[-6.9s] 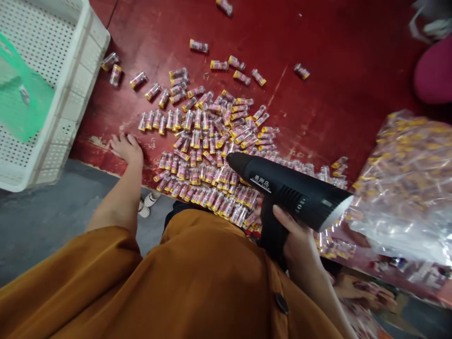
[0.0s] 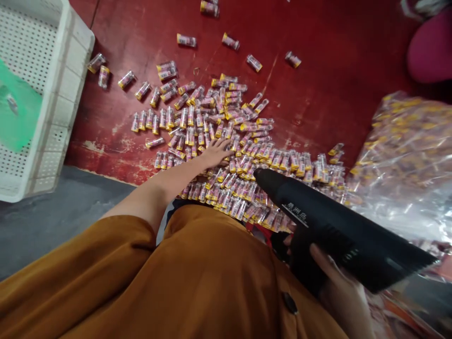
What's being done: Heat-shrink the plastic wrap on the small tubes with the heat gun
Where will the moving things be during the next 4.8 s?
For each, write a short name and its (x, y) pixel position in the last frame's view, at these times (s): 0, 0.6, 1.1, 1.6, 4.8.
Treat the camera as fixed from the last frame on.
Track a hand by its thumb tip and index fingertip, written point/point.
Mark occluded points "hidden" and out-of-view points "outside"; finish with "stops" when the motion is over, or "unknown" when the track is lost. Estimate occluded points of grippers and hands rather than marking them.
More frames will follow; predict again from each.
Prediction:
black heat gun: (335, 231) (296, 213) (291, 210) (285, 206) (273, 267)
left hand: (227, 161)/(233, 153) (186, 140)/(186, 137) (204, 169)/(207, 155) (174, 135)/(175, 134) (205, 170)/(213, 162)
right hand: (304, 246)/(301, 234) (286, 227)/(284, 220) unknown

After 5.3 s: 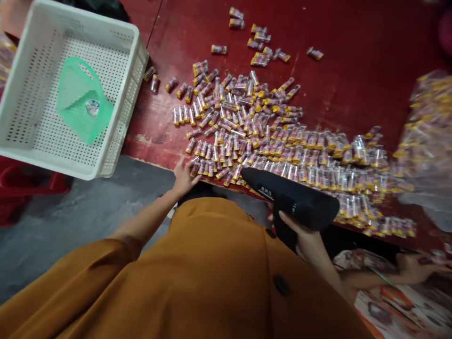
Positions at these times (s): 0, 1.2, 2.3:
black heat gun: (291, 201) (283, 175) (239, 146)
left hand: (200, 173)/(192, 162) (215, 178)/(209, 162) (182, 145)/(183, 140)
right hand: (278, 211)/(278, 208) (266, 190)/(268, 186) (227, 166)/(237, 159)

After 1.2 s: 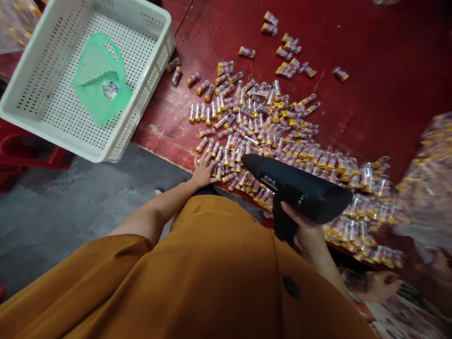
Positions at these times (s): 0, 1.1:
black heat gun: (297, 190) (256, 155)
left hand: (220, 180)/(216, 163) (193, 141)/(195, 137)
right hand: (278, 202)/(278, 199) (242, 172)/(251, 167)

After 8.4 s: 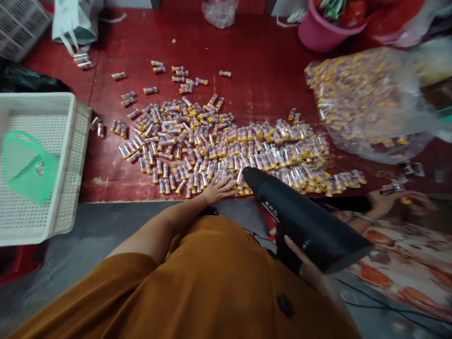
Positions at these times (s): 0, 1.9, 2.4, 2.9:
black heat gun: (305, 221) (244, 167) (242, 158) (255, 164)
left hand: (224, 193)/(238, 192) (175, 187)/(166, 185) (189, 191)/(181, 184) (190, 169)/(190, 165)
right hand: (279, 241)/(278, 234) (241, 182)/(244, 184) (231, 177)/(240, 169) (245, 182)/(252, 173)

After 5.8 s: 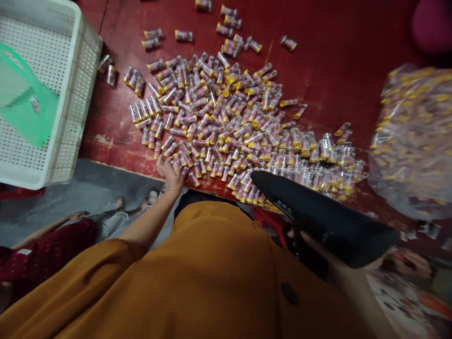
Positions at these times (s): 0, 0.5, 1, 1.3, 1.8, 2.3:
black heat gun: hidden hidden hidden (311, 169) (294, 155) (283, 156)
left hand: (174, 162)/(172, 157) (229, 135)/(233, 127) (212, 144)/(214, 135) (171, 154)/(168, 149) (167, 159)/(168, 156) (157, 147)/(149, 145)

